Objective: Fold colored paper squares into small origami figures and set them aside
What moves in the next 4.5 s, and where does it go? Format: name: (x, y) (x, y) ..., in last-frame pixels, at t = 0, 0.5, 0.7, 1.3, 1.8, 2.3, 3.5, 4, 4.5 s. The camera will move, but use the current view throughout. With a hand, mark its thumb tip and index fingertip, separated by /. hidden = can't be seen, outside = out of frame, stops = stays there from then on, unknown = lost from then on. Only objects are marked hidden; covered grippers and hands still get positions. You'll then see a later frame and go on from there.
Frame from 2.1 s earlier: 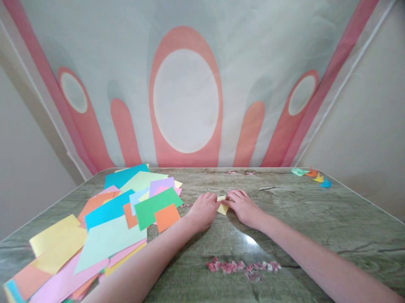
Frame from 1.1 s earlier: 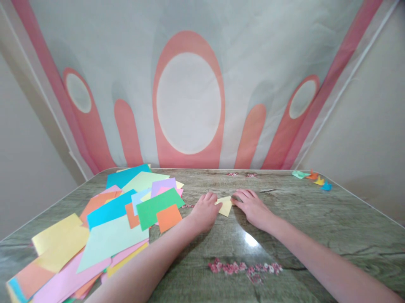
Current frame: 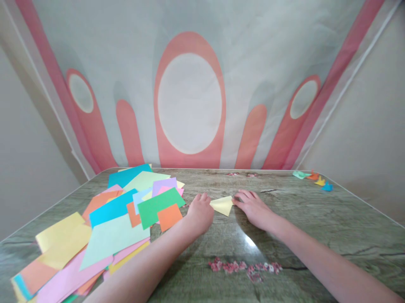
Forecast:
folded pale yellow paper: (223, 205) (223, 205) (224, 206) (224, 208) (226, 209) (227, 201) (226, 203) (226, 203) (230, 201)
left hand: (210, 213)/(209, 212) (208, 204)/(205, 206) (214, 203)/(209, 199) (216, 214)/(211, 205) (219, 215)/(217, 206) (217, 203)/(220, 203) (219, 204)/(217, 208) (220, 205)/(222, 203) (233, 229)/(233, 205)
right hand: (243, 206)/(232, 202) (243, 207)/(232, 202) (241, 205)/(232, 202) (235, 204)/(232, 202) (235, 206)/(233, 191) (240, 204)/(236, 203) (236, 204)/(239, 208) stops

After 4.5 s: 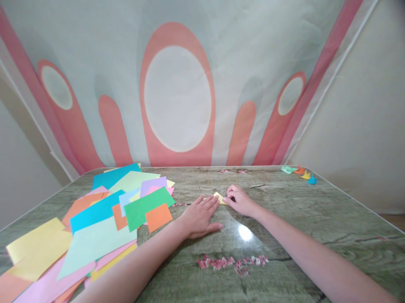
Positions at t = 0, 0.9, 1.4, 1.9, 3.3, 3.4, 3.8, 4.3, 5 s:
left hand: (222, 226)/(223, 202) (219, 221)/(222, 201) (218, 221)/(222, 201) (218, 220)/(222, 201) (214, 197)/(215, 194) stops
right hand: (225, 199)/(231, 204) (225, 198)/(228, 199) (225, 197)/(229, 199) (227, 200)/(221, 200) (222, 198)/(221, 199) (222, 198)/(221, 200) (222, 198)/(221, 200) (223, 199)/(221, 200) (228, 204)/(217, 204)

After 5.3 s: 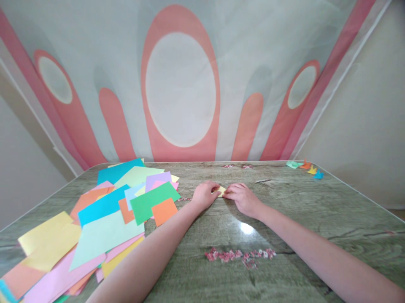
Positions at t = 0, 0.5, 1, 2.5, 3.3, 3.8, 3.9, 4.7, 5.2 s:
left hand: (220, 193)/(220, 190) (219, 201)/(220, 202) (218, 202)/(220, 203) (209, 200)/(208, 203) (215, 201)/(212, 196) (214, 200)/(213, 193) (216, 202)/(215, 192) (220, 197)/(218, 191) (221, 197)/(224, 195)
right hand: (231, 197)/(221, 198) (231, 196)/(220, 197) (234, 196)/(226, 199) (233, 198)/(223, 197) (233, 197)/(223, 194) (229, 198)/(225, 190) (229, 198)/(224, 191) (233, 190)/(233, 189) (232, 192)/(231, 192)

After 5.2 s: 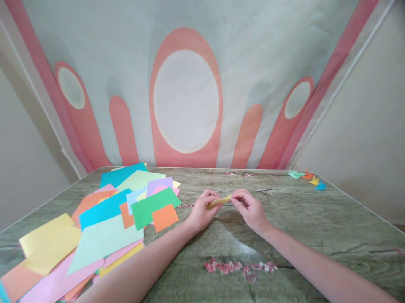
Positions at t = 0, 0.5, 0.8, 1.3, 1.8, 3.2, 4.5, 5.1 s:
folded pale yellow paper: (220, 201) (221, 202) (221, 202) (223, 191) (224, 191) (224, 192) stops
left hand: (222, 204)/(225, 203) (222, 204)/(227, 202) (222, 205)/(226, 201) (210, 194)/(207, 189) (211, 193)/(210, 190) (214, 197)/(212, 197) stops

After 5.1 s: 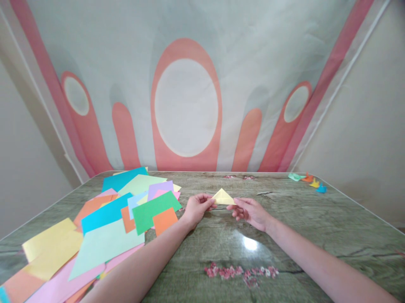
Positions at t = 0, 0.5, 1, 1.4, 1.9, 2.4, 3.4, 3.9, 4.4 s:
folded pale yellow paper: (223, 198) (223, 198) (223, 198) (222, 198) (223, 198) (222, 198) (223, 195) (231, 195) (227, 204)
left hand: (216, 201)/(214, 200) (216, 200)/(214, 199) (213, 197)/(213, 198) (211, 193)/(216, 200) (217, 200)/(218, 207) (216, 199)/(215, 207) (217, 201)/(213, 206) (225, 206)/(222, 213) (224, 218)/(227, 193)
right hand: (235, 200)/(231, 206) (233, 202)/(230, 207) (233, 203)/(228, 206) (233, 202)/(230, 208) (233, 202)/(230, 207) (232, 202)/(230, 208) (236, 198)/(234, 203) (232, 204)/(227, 206) (226, 210)/(224, 220)

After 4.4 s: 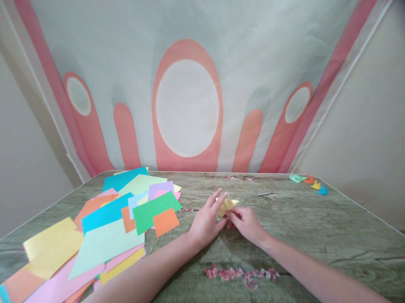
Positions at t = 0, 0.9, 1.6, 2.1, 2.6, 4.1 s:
folded pale yellow paper: (227, 205) (224, 209) (226, 212) (224, 215) stops
left hand: (224, 219)/(227, 193) (230, 220)/(227, 195) (221, 213)/(228, 201) (218, 213)/(227, 208) (224, 224)/(224, 208) (210, 225)/(221, 220)
right hand: (226, 211)/(224, 221) (229, 212)/(222, 208) (231, 212)/(226, 213) (233, 213)/(224, 210) (232, 215)/(223, 212) (232, 225)/(223, 222)

